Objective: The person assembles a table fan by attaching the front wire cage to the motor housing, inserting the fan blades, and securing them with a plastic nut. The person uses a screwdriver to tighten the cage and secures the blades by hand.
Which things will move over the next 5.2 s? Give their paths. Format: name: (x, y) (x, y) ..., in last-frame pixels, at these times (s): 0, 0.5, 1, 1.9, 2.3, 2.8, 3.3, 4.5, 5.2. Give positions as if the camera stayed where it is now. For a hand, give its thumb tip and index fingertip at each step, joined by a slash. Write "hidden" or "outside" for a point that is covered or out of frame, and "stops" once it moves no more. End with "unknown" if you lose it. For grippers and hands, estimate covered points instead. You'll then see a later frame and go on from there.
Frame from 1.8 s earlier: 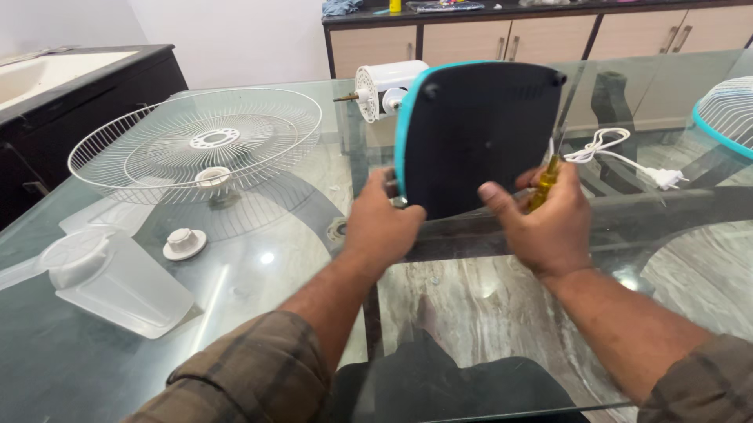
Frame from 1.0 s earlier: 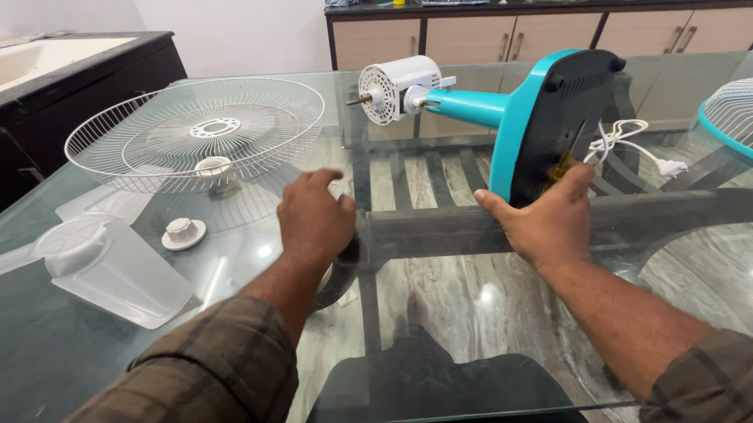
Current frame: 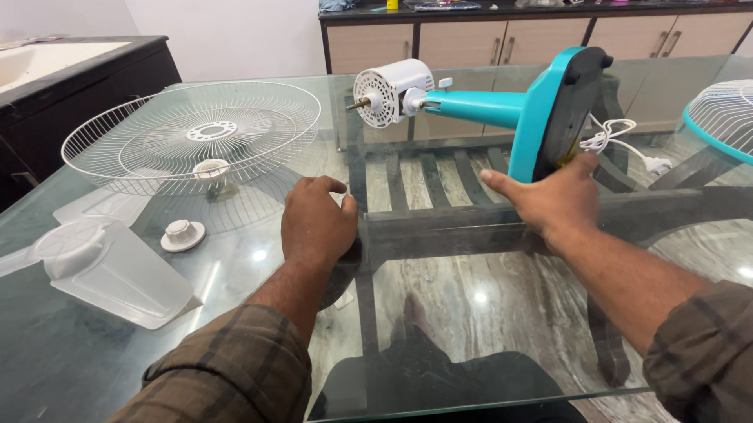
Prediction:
teal table fan body with white motor: (506, 110) (516, 111) (528, 122) (530, 117) (527, 115) (524, 117) (524, 114) (531, 109) (531, 113)
yellow-handled screwdriver: (572, 150) (609, 137) (619, 149) (640, 174) (495, 192) (495, 202) stops
left hand: (349, 198)/(341, 191) (347, 199)/(339, 190) (355, 197)/(337, 182) (367, 187)/(352, 192) (373, 191)/(353, 191) (358, 187)/(356, 172) (383, 172)/(367, 166) (389, 167)/(382, 160) (364, 180)/(358, 159)
right hand: (488, 177)/(581, 157) (544, 178)/(596, 159) (604, 185)/(618, 160) (611, 166)/(638, 177) (479, 206)/(502, 198) stops

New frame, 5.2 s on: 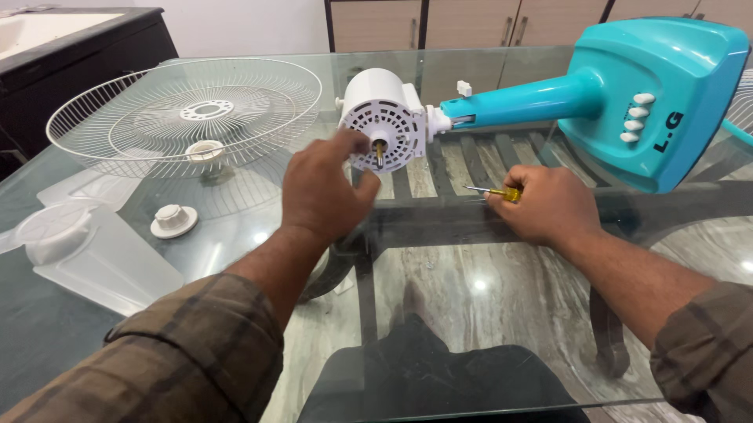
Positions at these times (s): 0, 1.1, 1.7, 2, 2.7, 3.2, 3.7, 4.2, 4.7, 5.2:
white wire fan cage: (196, 113) (196, 113) (196, 113) (196, 113) (196, 113) (196, 113) (196, 113) (200, 120) (207, 117) (221, 69)
white plastic ring nut: (205, 152) (205, 152) hidden hidden hidden (303, 159) (269, 174) (233, 189) stops
left hand: (366, 170)/(360, 148) (227, 157)/(248, 166) (271, 166)/(223, 146) (269, 168)/(238, 144) (274, 167)/(237, 139) (335, 213)/(326, 171) (283, 178)/(257, 195) (194, 144)/(195, 174) (190, 150)/(186, 168) (205, 139)/(209, 149)

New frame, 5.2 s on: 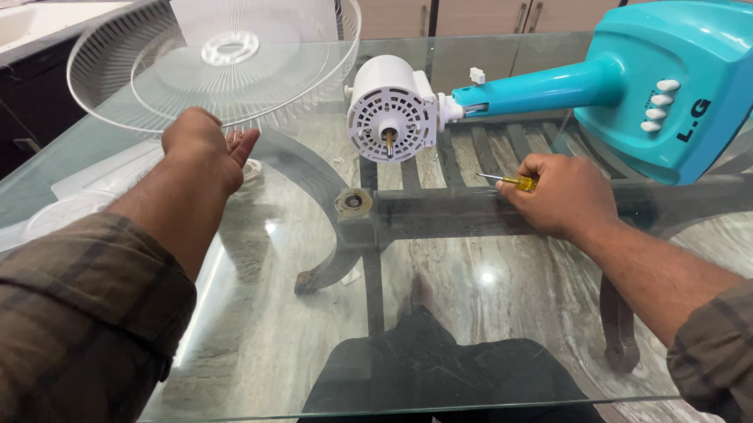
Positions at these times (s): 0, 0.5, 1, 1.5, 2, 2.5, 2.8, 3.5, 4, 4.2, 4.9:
teal table fan body with white motor: (566, 86) (566, 86) (566, 86) (566, 86) (566, 86) (566, 86) (566, 86) (566, 86) (566, 86) (566, 86) (562, 66)
yellow-handled screwdriver: (519, 182) (565, 149) (609, 138) (566, 162) (577, 162) (585, 158) (605, 149) (703, 144) (713, 141) (695, 146) (701, 147)
white wire fan cage: (224, 51) (302, 5) (386, 57) (397, 68) (399, 72) (398, 75) (402, 86) (412, 93) (412, 98) (414, 97) (405, 79)
left hand: (209, 125)/(213, 136) (241, 148)/(241, 138) (284, 179)/(292, 175) (293, 181)/(292, 170) (290, 163)/(294, 175) (266, 147)/(288, 159) (260, 144)/(288, 154) (277, 163)/(294, 162) (276, 165)/(293, 160) (279, 165)/(294, 159) (270, 162)/(288, 152)
right hand: (499, 188)/(522, 188) (534, 139)/(544, 175) (590, 124)/(561, 164) (537, 164)/(537, 166) (546, 154)/(537, 161) (561, 146)/(545, 161) (584, 132)/(556, 162) (688, 121)/(685, 146) (633, 150)/(691, 142) (630, 173)/(672, 162) (653, 141)/(703, 135)

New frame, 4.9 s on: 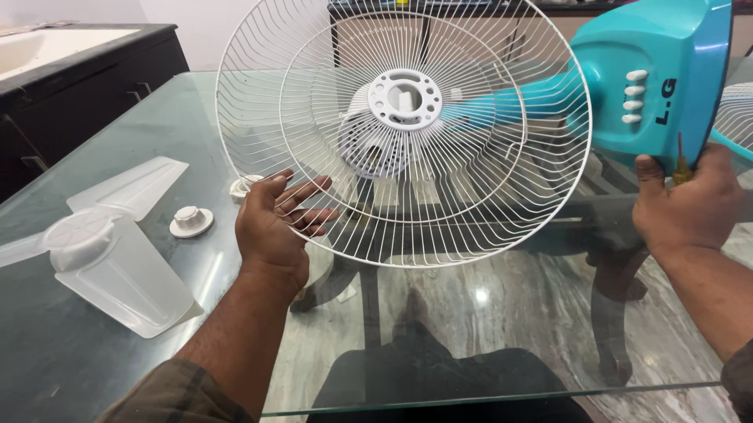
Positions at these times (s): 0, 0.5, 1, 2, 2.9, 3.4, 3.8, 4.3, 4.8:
teal table fan body with white motor: (551, 95) (551, 94) (554, 109) (558, 105) stops
yellow-handled screwdriver: (681, 170) (679, 173) (679, 167) (712, 101) (726, 98) (685, 148) (533, 182) (537, 167) hidden
white wire fan cage: (405, 106) (401, 104) (404, 108) (387, 96) (400, 81) (400, 89) (396, 91) (398, 86) (399, 85)
left hand: (276, 182)/(293, 172) (273, 180)/(291, 173) (272, 181)/(290, 173) (279, 184)/(288, 170) (293, 169)/(300, 169) (297, 173)/(297, 170) stops
right hand: (637, 165)/(683, 159) (650, 173)/(689, 162) (644, 171)/(688, 162) (676, 97)/(704, 87) (699, 75)/(692, 87) (639, 121)/(646, 132) (556, 133)/(529, 148) (507, 153)/(516, 153) (582, 133)/(570, 157)

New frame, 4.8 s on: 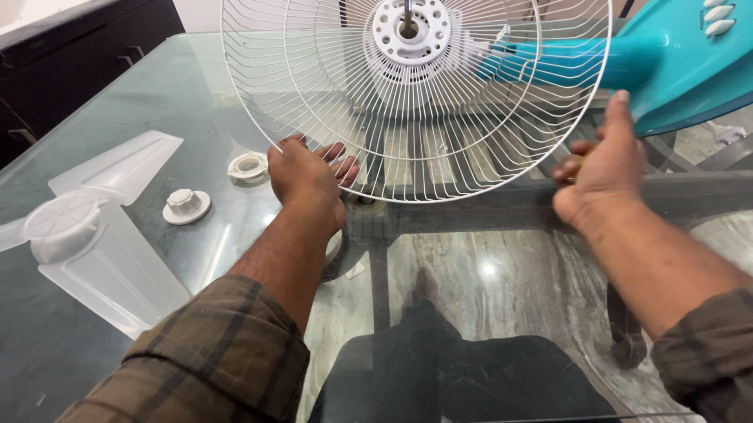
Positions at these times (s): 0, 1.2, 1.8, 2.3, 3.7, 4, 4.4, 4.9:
teal table fan body with white motor: (600, 62) (602, 70) (615, 68) (606, 76) stops
left hand: (297, 146)/(301, 137) (295, 134)/(301, 137) (257, 99)/(262, 93) (222, 63)/(226, 64) (231, 47)/(232, 74) (241, 59)/(252, 68) (275, 114)/(229, 66) (278, 126)/(228, 84)
right hand: (620, 95)/(602, 124) (696, 82)/(734, 85) (708, 85)/(717, 79) (704, 85)/(711, 79) (705, 83)/(704, 94) (707, 81)/(715, 87) (707, 82)/(714, 90) (696, 87)/(727, 89)

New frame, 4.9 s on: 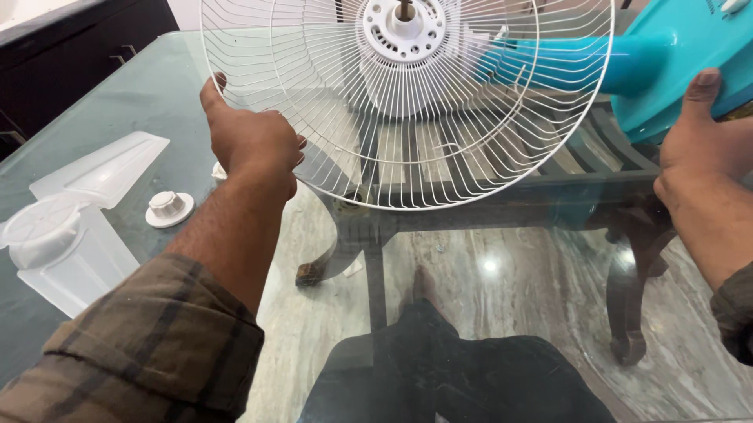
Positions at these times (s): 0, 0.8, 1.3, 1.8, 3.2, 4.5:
yellow-handled screwdriver: (740, 112) (741, 112) (750, 73) outside (623, 124) (603, 118)
white wire fan cage: (405, 35) (406, 34) (406, 36) (412, 43) (417, 47) (417, 39)
left hand: (270, 126)/(218, 83) (224, 76)/(246, 101) (267, 125)/(221, 84) (287, 149)/(230, 103) (332, 148)/(236, 117) (309, 122)/(230, 100)
right hand: (702, 78)/(735, 80) (697, 82)/(737, 87) (687, 31)/outside (652, 67)/(745, 1) (580, 108)/(592, 122) (557, 143)/(576, 127)

